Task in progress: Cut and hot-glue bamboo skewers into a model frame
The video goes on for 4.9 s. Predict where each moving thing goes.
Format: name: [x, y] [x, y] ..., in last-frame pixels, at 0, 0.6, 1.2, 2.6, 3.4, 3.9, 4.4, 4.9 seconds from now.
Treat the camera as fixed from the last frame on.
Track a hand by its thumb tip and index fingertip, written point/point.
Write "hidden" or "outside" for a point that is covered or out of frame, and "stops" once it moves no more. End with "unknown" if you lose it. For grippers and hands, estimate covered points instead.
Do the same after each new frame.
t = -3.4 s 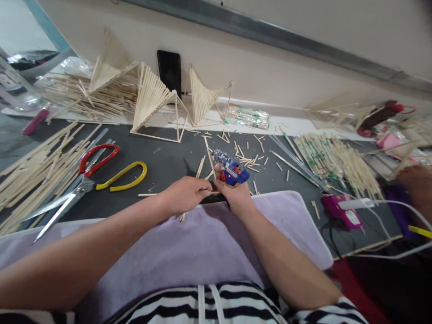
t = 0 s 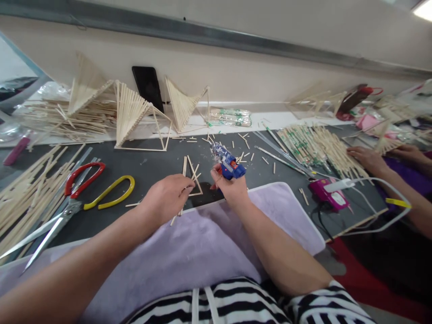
blue hot glue gun: [228, 163] [224, 163] [222, 166] [199, 188] [213, 196] stops
V-shaped pair of glued bamboo skewers: [200, 192] [197, 181] [196, 178] [105, 122] [144, 154] [167, 173] [200, 184] [205, 179]
left hand: [191, 187]/[196, 189] [194, 197]/[201, 190] [197, 191]/[200, 193] [92, 131]/[85, 110] unknown
right hand: [212, 171]/[215, 168] [211, 173]/[213, 171] [210, 175]/[211, 172] [203, 203]/[202, 181] [204, 188]/[196, 188] [228, 157]/[231, 145] [205, 195]/[196, 195] [207, 180]/[204, 187]

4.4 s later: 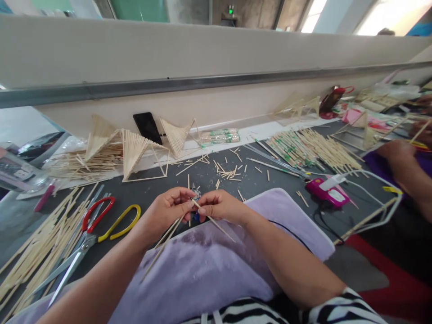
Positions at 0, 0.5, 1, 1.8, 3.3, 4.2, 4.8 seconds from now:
V-shaped pair of glued bamboo skewers: [195, 202] [200, 197] [201, 206] [199, 206] [197, 208] [197, 210] [198, 213]
left hand: [195, 203]/[195, 197] [195, 205]/[195, 206] [197, 210]/[196, 215] [195, 207]/[197, 212] [192, 210]/[194, 215] [194, 210]/[194, 221] [192, 211]/[194, 222]
right hand: [199, 211]/[194, 213] [201, 198]/[201, 205] [198, 203]/[201, 210] [197, 208]/[200, 212] [196, 208]/[196, 214] stops

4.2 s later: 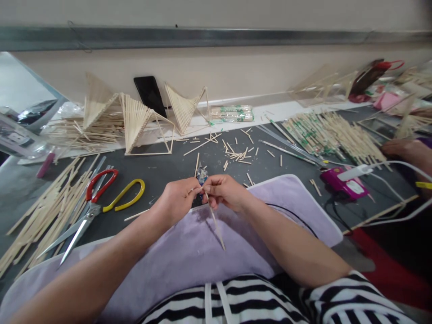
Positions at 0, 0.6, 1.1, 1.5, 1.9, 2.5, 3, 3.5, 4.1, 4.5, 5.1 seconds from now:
blue hot glue gun: [202, 179] [202, 179] [202, 179] [202, 179] [202, 179] [202, 179] [202, 179] [202, 179] [207, 189] [228, 162] hidden
V-shaped pair of glued bamboo skewers: [204, 189] [205, 192] [213, 173] [230, 154] [229, 157] [215, 168] [215, 177] [206, 188] [186, 170] [178, 165] [179, 166]
left hand: [201, 189]/[200, 200] [198, 190]/[200, 200] [195, 180]/[200, 167] [195, 184]/[205, 182] [206, 188]/[211, 179] [200, 184]/[208, 174] [207, 184]/[212, 182] [209, 187]/[206, 189] [185, 168]/[183, 171] [179, 163]/[177, 165] [179, 168]/[180, 166]
right hand: [203, 188]/[205, 193] [202, 190]/[204, 194] [213, 171]/[211, 176] [233, 155]/[230, 158] [232, 157]/[228, 160] [218, 167]/[213, 173] [218, 176]/[217, 182] [208, 185]/[210, 188] [216, 194]/[209, 181] [232, 169]/[230, 155] unknown

